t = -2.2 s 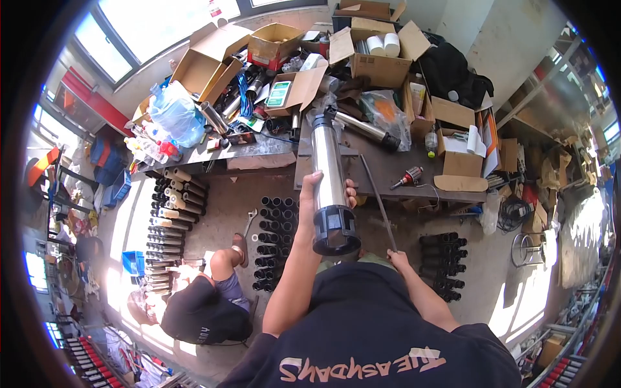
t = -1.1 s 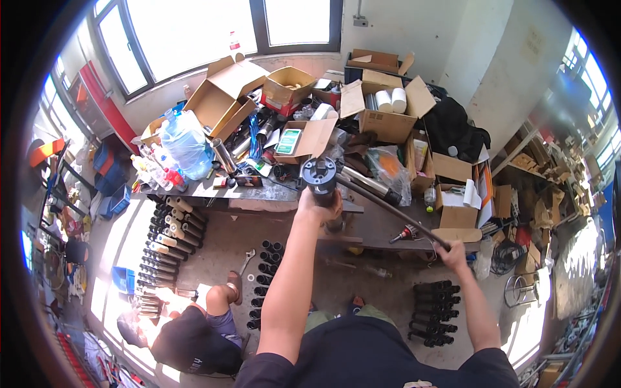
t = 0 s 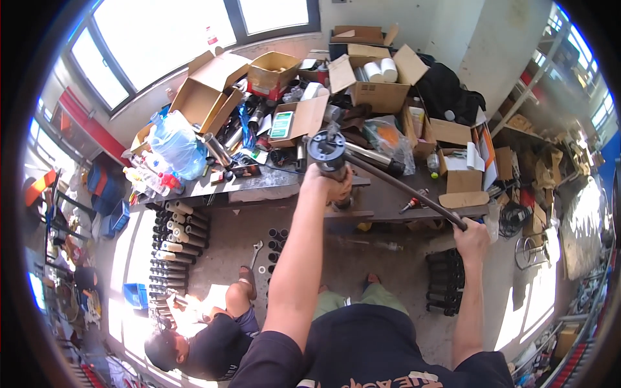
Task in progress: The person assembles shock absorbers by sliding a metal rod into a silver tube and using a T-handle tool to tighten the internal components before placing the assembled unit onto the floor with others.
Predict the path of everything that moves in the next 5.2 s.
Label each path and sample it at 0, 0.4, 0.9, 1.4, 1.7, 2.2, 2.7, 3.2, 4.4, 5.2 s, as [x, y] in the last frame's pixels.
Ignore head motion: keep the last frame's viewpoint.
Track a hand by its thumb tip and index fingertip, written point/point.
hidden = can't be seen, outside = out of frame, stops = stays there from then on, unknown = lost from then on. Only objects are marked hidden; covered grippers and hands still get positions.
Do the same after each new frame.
silver tube with black end caps: [332, 170] [352, 207] [335, 205] [324, 206] [312, 205] [316, 201] [313, 207] [315, 205] [448, 289] [432, 273]
long metal rod: [403, 187] [418, 207] [379, 208] stops
left hand: [329, 160]/[345, 182] [344, 208]/[368, 198] [319, 205]/[349, 202] [297, 202]/[344, 198] [283, 212]/[325, 194] [290, 203]/[331, 199] [286, 204]/[327, 206] [295, 201]/[328, 194] [429, 303]/[438, 286] [368, 309]/[365, 310]
right hand: [456, 218]/[462, 226] [434, 260]/[438, 272] [390, 249]/[392, 256] [390, 237]/[393, 236] [413, 271]/[418, 274] [410, 277]/[413, 280] [408, 279]/[410, 280] [402, 284]/[405, 285] [457, 287]/[466, 282] [427, 281]/[435, 279]

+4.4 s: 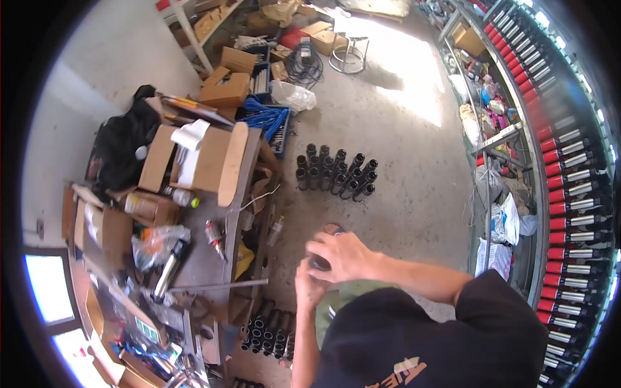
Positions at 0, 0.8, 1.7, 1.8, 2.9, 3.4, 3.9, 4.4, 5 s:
silver tube with black end caps: [319, 262] [316, 200] [289, 156] [291, 157] hidden hidden hidden hidden hidden
long metal rod: [215, 286] [215, 286] [215, 286] [215, 286] hidden [238, 287] [271, 277] [231, 305] [180, 357]
silver tube with black end caps: hidden hidden hidden hidden hidden [314, 378] [189, 375] [179, 357] [178, 355]
left hand: [331, 275]/[315, 257] [327, 303]/[328, 305] [338, 319]/[341, 319] [338, 320]/[340, 320] [300, 328]/[300, 334] outside/[313, 387] [172, 383]/[168, 384] [176, 368]/[150, 355] [176, 358]/[160, 353]
right hand: [314, 273]/[314, 251] [321, 210]/[323, 199] [288, 157]/[290, 146] [292, 156]/[294, 146] [272, 253]/[266, 242] [293, 259]/[307, 258] [330, 254]/[343, 244] [312, 276]/[328, 272] [239, 307]/[230, 291]

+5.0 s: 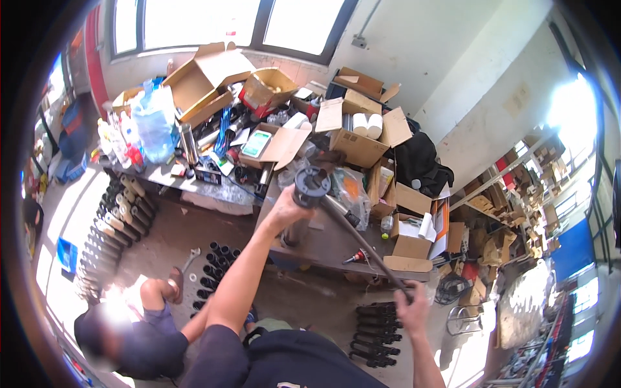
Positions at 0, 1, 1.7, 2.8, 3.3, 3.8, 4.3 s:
long metal rod: [367, 247] hidden [249, 245] [295, 179] [324, 193] [297, 195] [373, 247]
silver tube with black end caps: [302, 211] [317, 219] [276, 214] [281, 213] [295, 211] [298, 212] [279, 212]
left hand: [315, 215]/[316, 195] [347, 216]/[330, 202] [287, 224]/[286, 203] [231, 176]/[223, 181] [253, 156]/[244, 161] [284, 233]/[293, 224] [266, 223]/[270, 198]
right hand: [390, 301]/[399, 294] [403, 170]/[404, 175] [252, 321]/[251, 332] [371, 186]/[380, 189] [392, 218]/[399, 222] [371, 243]/[374, 245] [424, 293]/[426, 300]

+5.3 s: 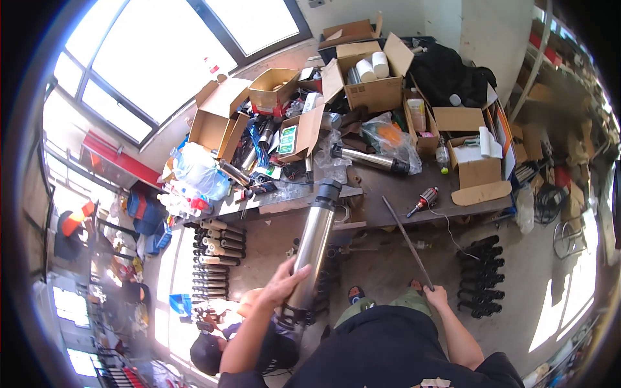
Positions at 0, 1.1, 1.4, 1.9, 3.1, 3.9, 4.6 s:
long metal rod: [408, 242] [415, 247] [416, 249] [417, 248] [416, 248] [413, 245] [385, 213]
silver tube with black end caps: [310, 252] [334, 243] [335, 241] [335, 234] [329, 244] [327, 238] [314, 241]
left hand: [308, 266]/[312, 257] [316, 237]/[348, 237] [316, 234]/[348, 238] [318, 234]/[349, 227] [308, 237]/[338, 235] [307, 234]/[339, 231] [294, 238]/[327, 234]
right hand: [425, 286]/[428, 291] [436, 290]/[439, 297] [434, 291]/[437, 297] [437, 290]/[439, 295] [434, 291]/[437, 296] [429, 287]/[431, 293] [405, 253]/[414, 251]

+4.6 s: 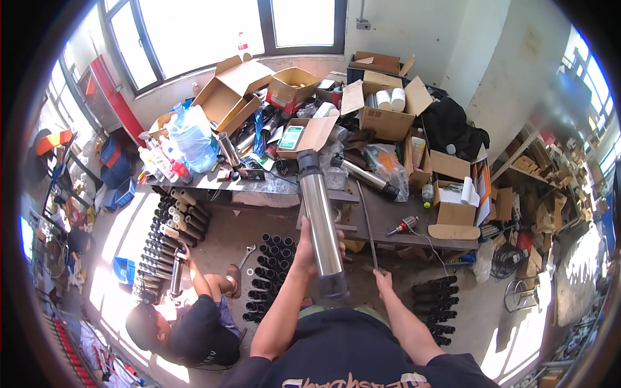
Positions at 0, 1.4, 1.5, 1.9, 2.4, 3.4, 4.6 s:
long metal rod: [369, 227] [369, 229] [369, 229] [369, 229] [369, 229] [380, 243] [391, 235]
silver tube with black end caps: [320, 225] [414, 302] [409, 299] [421, 288] hidden hidden hidden
silver tube with black end caps: hidden hidden hidden hidden hidden [270, 311] [340, 188]
left hand: [301, 217]/[335, 222] [406, 326]/[410, 309] [396, 327]/[394, 320] [297, 342]/[292, 343] [293, 320]/[287, 322] [276, 324]/[268, 311] [353, 189]/[351, 175]
right hand: [375, 269]/[382, 271] [418, 310]/[427, 309] [410, 301]/[419, 302] [417, 289]/[426, 290] [441, 278]/[440, 280] [391, 282]/[393, 289] [408, 300]/[411, 311]

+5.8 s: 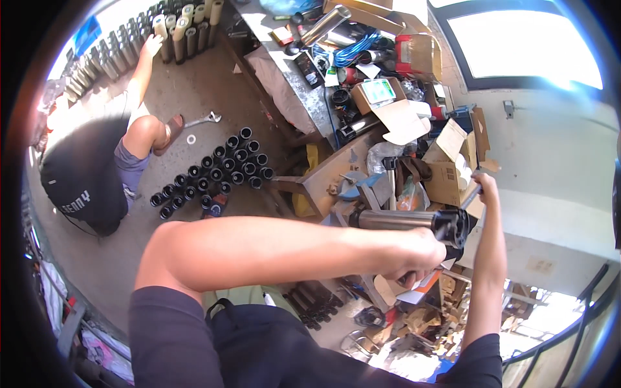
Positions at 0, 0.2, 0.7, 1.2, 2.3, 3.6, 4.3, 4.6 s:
long metal rod: [460, 211] [451, 214] [386, 152] [406, 233] [354, 172] [455, 203] [435, 227] [449, 267]
silver tube with black end caps: [406, 222] [428, 225] [361, 175] [413, 232] [358, 186] [407, 216] [419, 223] [394, 219]
left hand: [438, 258]/[428, 270] [422, 276]/[411, 274] [421, 135]/[427, 132] [457, 156]/[441, 147] [276, 225]/[269, 213] [445, 137]/[445, 123] [379, 249]/[392, 257] [374, 205]/[392, 192]
right hand: [474, 177]/[472, 176] [477, 182]/[479, 181] [453, 284]/[445, 292] [428, 308]/[429, 317] [449, 227]/[465, 232] [451, 296]/[457, 297] [434, 304]/[435, 305] [466, 318]/[460, 319]

